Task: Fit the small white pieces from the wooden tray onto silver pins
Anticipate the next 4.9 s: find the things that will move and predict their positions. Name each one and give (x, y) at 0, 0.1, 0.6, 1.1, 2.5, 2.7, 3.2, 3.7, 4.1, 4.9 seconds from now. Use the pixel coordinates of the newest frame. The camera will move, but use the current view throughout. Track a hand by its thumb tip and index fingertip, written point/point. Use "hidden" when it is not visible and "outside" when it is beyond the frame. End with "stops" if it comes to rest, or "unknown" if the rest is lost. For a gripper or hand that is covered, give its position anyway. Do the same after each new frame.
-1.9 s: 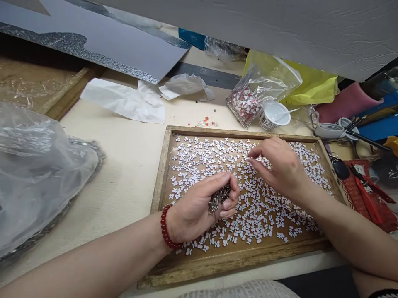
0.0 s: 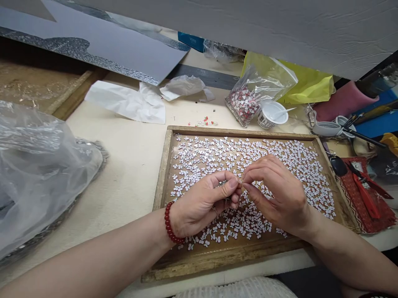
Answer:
left hand: (241, 180)/(237, 190) (243, 183)/(239, 192) (238, 178)/(235, 191) (240, 177)/(235, 191) (246, 189)/(235, 198) (244, 186)/(238, 199) (249, 195)/(244, 202) (241, 183)/(243, 197) (238, 179)/(240, 192) (239, 180)/(238, 193)
right hand: (247, 185)/(244, 187) (251, 185)/(246, 187) (257, 152)/(257, 155) (254, 150)/(253, 153) (248, 191)/(245, 192) (249, 195)/(245, 196) (249, 194)/(247, 196) (259, 145)/(259, 147) (254, 145)/(253, 148) (268, 198)/(265, 197)

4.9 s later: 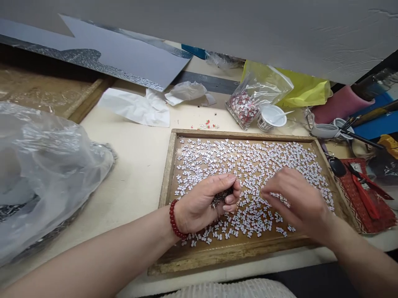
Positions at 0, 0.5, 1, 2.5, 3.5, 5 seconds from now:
bunch of silver pins: (221, 197) (214, 193) (150, 183) (229, 180) (222, 186) (226, 188)
left hand: (239, 179)/(238, 191) (229, 166)/(232, 176) (161, 152)/(157, 159) (243, 167)/(249, 175) (239, 168)/(245, 170) (242, 169)/(237, 185)
right hand: (267, 197)/(264, 196) (272, 250)/(273, 243) (264, 258)/(265, 255) (263, 151)/(261, 153) (251, 156)/(251, 160) (248, 156)/(248, 160)

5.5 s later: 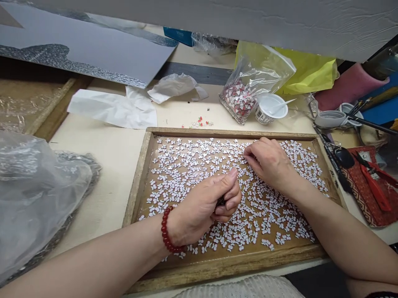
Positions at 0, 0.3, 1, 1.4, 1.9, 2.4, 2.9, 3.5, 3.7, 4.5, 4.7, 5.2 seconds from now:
bunch of silver pins: (221, 201) (224, 200) (225, 199) (226, 201) (227, 191) hidden hidden (226, 201) stops
left hand: (238, 170)/(230, 200) (244, 177)/(235, 194) (241, 176)/(235, 196) (244, 179)/(236, 200) (246, 180)/(235, 195) (247, 181)/(235, 194) (248, 181)/(234, 195) (246, 180)/(235, 196) stops

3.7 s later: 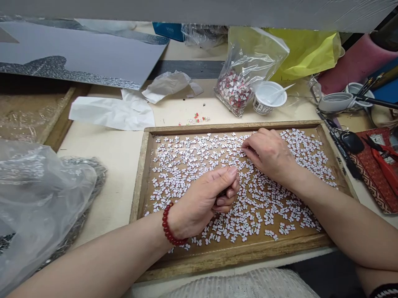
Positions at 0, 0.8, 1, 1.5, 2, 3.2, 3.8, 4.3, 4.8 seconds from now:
bunch of silver pins: (223, 193) (222, 194) (222, 194) (222, 194) (222, 194) (219, 178) stops
right hand: (245, 147)/(246, 150) (244, 148)/(245, 149) (244, 148)/(246, 150) (244, 148)/(246, 150) (245, 148)/(245, 149) (239, 181)/(237, 175) (240, 182)/(239, 180) (239, 185)/(241, 180) (242, 181)/(240, 181)

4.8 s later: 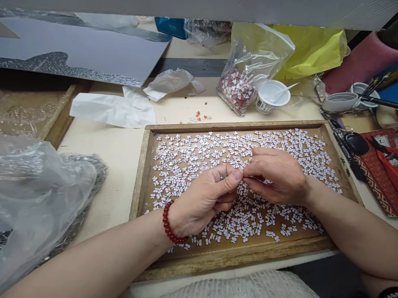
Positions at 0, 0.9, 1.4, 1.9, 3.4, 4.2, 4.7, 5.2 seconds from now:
bunch of silver pins: (222, 178) (217, 180) (214, 182) (198, 172) (123, 172) (93, 178) (103, 177) (106, 176)
left hand: (244, 170)/(232, 184) (243, 167)/(235, 186) (224, 155)/(226, 172) (205, 144)/(202, 162) (128, 141)/(110, 156) (85, 143)/(68, 164) (95, 142)/(83, 162) (102, 145)/(92, 162)
right hand: (244, 181)/(242, 180) (246, 178)/(243, 179) (264, 144)/(263, 145) (258, 149)/(255, 151) unknown

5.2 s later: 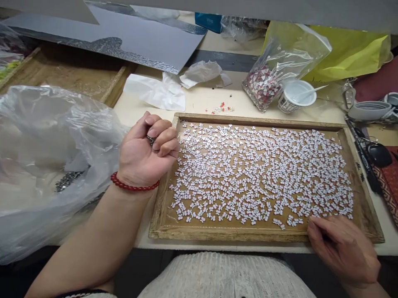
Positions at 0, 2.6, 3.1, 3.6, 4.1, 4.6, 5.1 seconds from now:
bunch of silver pins: (151, 140) (154, 144) (149, 146) (204, 166) (248, 199) (234, 179) (233, 184)
left hand: (150, 116)/(147, 126) (145, 115)/(144, 134) (144, 117)/(136, 133) (213, 136)/(210, 158) (274, 181)/(259, 197) (253, 162)/(244, 178) (256, 163)/(244, 183)
right hand: (307, 220)/(311, 224) (313, 211)/(316, 211) (300, 214)/(302, 212) (316, 179)/(317, 178) (277, 151)/(276, 153) (265, 144)/(263, 147) (260, 141)/(259, 144)

